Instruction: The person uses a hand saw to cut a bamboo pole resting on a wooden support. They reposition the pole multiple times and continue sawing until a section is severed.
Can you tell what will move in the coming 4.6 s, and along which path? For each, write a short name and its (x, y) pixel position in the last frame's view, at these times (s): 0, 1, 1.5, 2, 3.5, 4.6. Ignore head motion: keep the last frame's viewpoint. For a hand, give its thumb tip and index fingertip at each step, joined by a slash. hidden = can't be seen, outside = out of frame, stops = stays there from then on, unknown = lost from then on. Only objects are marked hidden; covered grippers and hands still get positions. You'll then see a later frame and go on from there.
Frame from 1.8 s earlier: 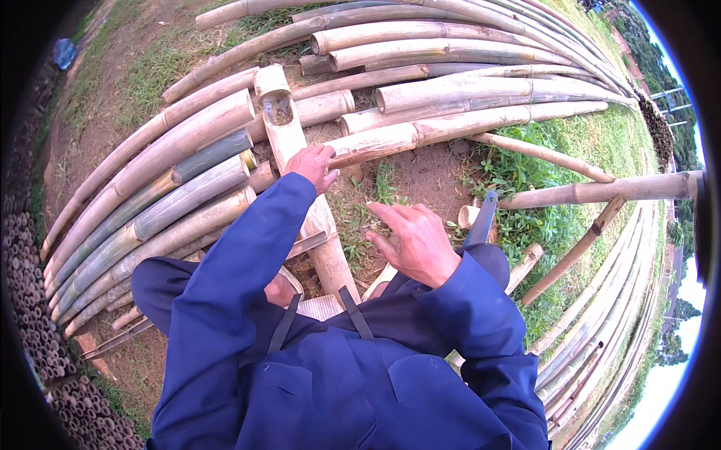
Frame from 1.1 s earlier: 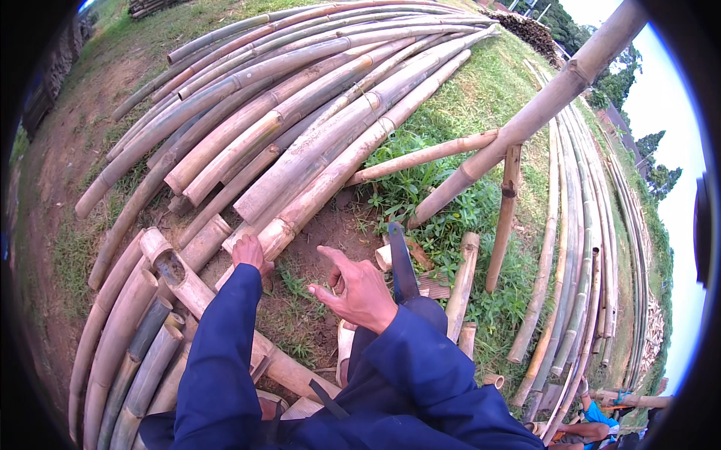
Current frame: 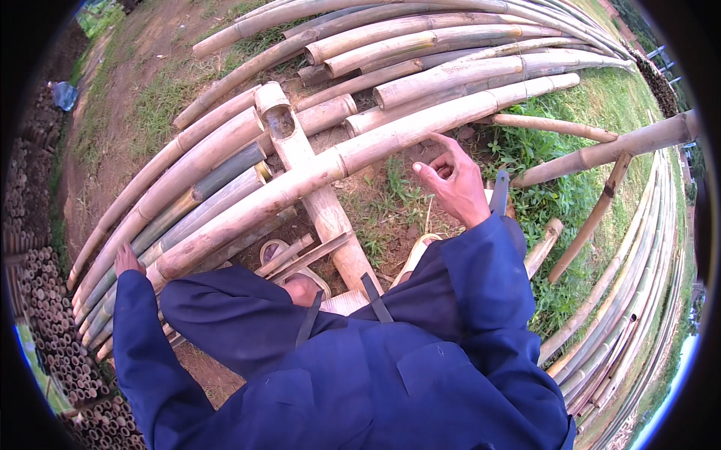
thick pale bamboo pole: (338, 163) (409, 133) (217, 213) (228, 247) (146, 261) (139, 258)
thin split bamboo strip: (304, 260) (304, 260) (304, 260) (304, 260) (304, 260) (205, 329)
left hand: (145, 257)/(135, 236) (408, 157)/(399, 130) (253, 214)/(246, 182) (175, 295)/(163, 274) (123, 264)/(135, 261) (206, 306)/(221, 319)
right hand: (421, 168)/(438, 137) (501, 154)/(518, 137) (458, 145)/(470, 117) (381, 187)/(379, 154) (355, 156)/(331, 130) (269, 230)/(244, 211)

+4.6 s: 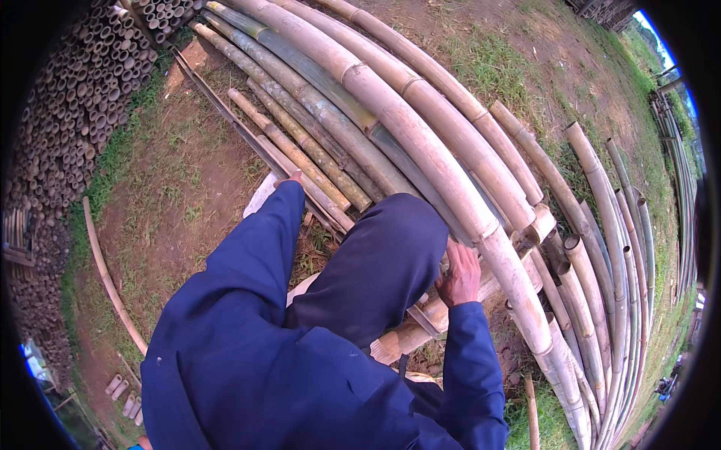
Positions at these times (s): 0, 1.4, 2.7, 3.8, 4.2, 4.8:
thin split bamboo strip: (276, 166) (366, 76) (463, 127) (414, 103) (429, 91) (426, 95)
left hand: (304, 165)/(290, 182) (338, 48)/(345, 52) (379, 65)/(355, 47) (473, 214)/(478, 190) (481, 183)/(468, 149) (478, 191)/(468, 151)
right hand: (435, 265)/(452, 236) (500, 254)/(513, 227) (504, 227)/(514, 208) (499, 251)/(508, 232) (528, 240)/(529, 229) (527, 244)/(527, 235)

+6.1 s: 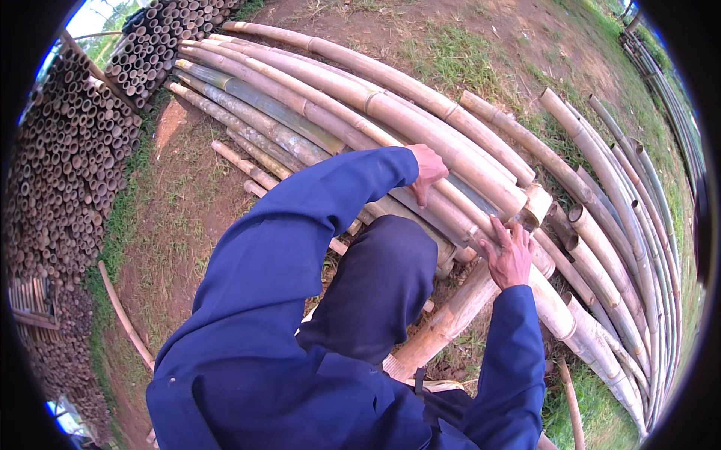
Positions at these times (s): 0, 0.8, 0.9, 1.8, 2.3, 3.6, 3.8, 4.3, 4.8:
thin split bamboo strip: (355, 120) (398, 160) (402, 162) (471, 189) (466, 194) (410, 156) (371, 131) (379, 135) (390, 136)
hand saw with orange handle: hidden hidden hidden (445, 429) (455, 415) (547, 379) (537, 334) (556, 361) (559, 377)
left hand: (417, 207)/(432, 177) (439, 231)/(460, 194) (440, 231)/(461, 194) (438, 198)/(471, 173) (439, 211)/(470, 180) (471, 233)/(484, 196) (480, 235)/(481, 205) (488, 246)/(463, 212) (496, 239)/(475, 204)
right hand: (487, 244)/(495, 215) (514, 301)/(547, 266) (519, 321)/(553, 289) (385, 427)/(398, 434) (395, 412)/(400, 412) (503, 437)/(495, 440) (513, 392)/(506, 393) (525, 403)/(520, 400) (529, 414)/(525, 410)

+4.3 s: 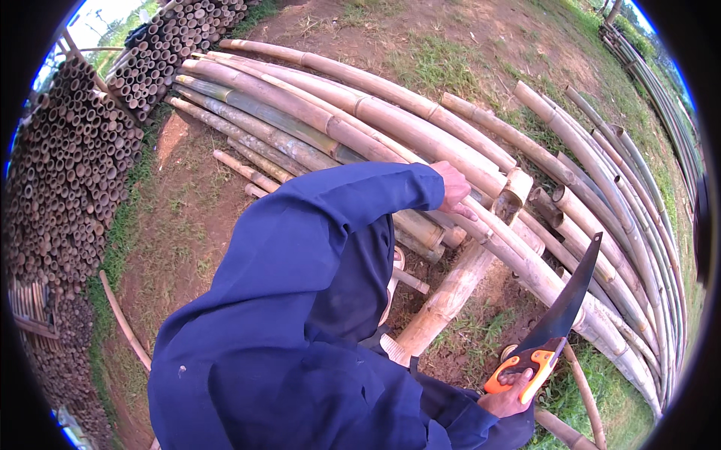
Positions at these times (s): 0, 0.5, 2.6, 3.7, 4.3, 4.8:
thin split bamboo strip: (366, 130) (380, 134) (338, 155) (380, 138) (418, 162) (431, 168)
hand saw with orange handle: (554, 324) (561, 342) hidden hidden (519, 308) (498, 294)
left hand: (472, 221)/(447, 194) (480, 216)/(458, 187) (456, 231)/(421, 203) (470, 221)/(450, 183) (456, 209)/(462, 189) (458, 217)/(470, 193)

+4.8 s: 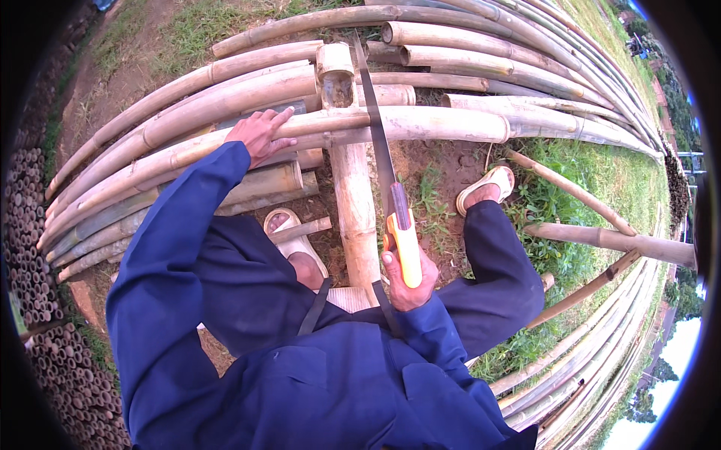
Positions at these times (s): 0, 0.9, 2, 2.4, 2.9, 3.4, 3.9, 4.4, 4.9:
thick pale bamboo pole: (208, 148) (208, 148) (208, 148) (208, 148) (208, 148) (208, 148) (218, 143) stops
thin split bamboo strip: (214, 141) (217, 145) (177, 171) (166, 199) (164, 247) (295, 240) stops
hand saw with orange handle: (388, 180) (389, 215) (382, 127) (381, 125) (383, 128) (382, 130) (381, 131) (384, 142) (383, 143)
left hand: (295, 142)/(290, 110) (288, 160)/(285, 120) (269, 161)/(264, 135) (225, 200)/(220, 179) (240, 254)/(230, 241) (228, 198)/(223, 184) (295, 152)/(283, 116) stops
right hand: (384, 253)/(391, 241) (382, 298)/(398, 270) (376, 189)/(382, 194) (387, 184)/(388, 179) (378, 190)/(387, 190) (380, 189)/(385, 180) (376, 190)/(381, 186) (375, 207)/(379, 200) (374, 208)/(378, 200)

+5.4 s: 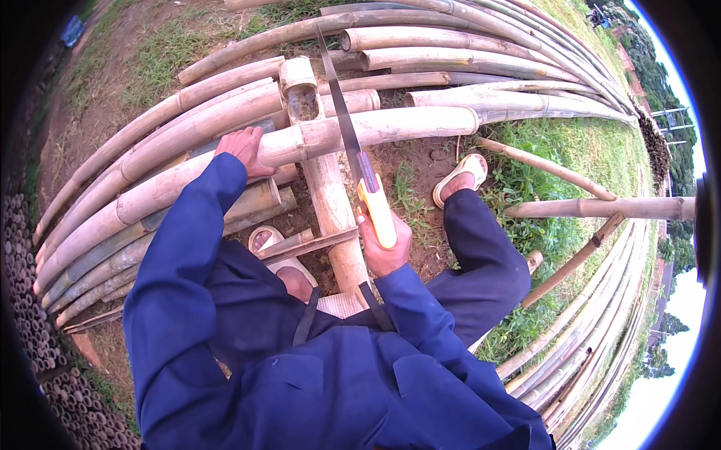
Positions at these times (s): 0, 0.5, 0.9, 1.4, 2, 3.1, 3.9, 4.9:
thick pale bamboo pole: (197, 171) (198, 167) (201, 172) (205, 169) (205, 173) (207, 165) (206, 163) (214, 163)
hand saw with orange handle: (356, 155) (369, 185) (372, 167) (380, 187) (385, 229) (372, 144) (374, 171) (379, 172)
left hand: (273, 170)/(255, 138) (281, 162)/(264, 133) (282, 166)/(264, 136) (287, 163)/(267, 133) (286, 169)/(268, 140) (287, 160)/(270, 132) (298, 139)/(267, 129) (289, 129)/(267, 134)
right hand: (362, 215)/(365, 202) (372, 258)/(375, 245) (380, 237)/(381, 231) (383, 257)/(386, 246) (392, 308)/(394, 289) (374, 206)/(378, 207) (375, 240)/(383, 233) (388, 239)/(388, 232)

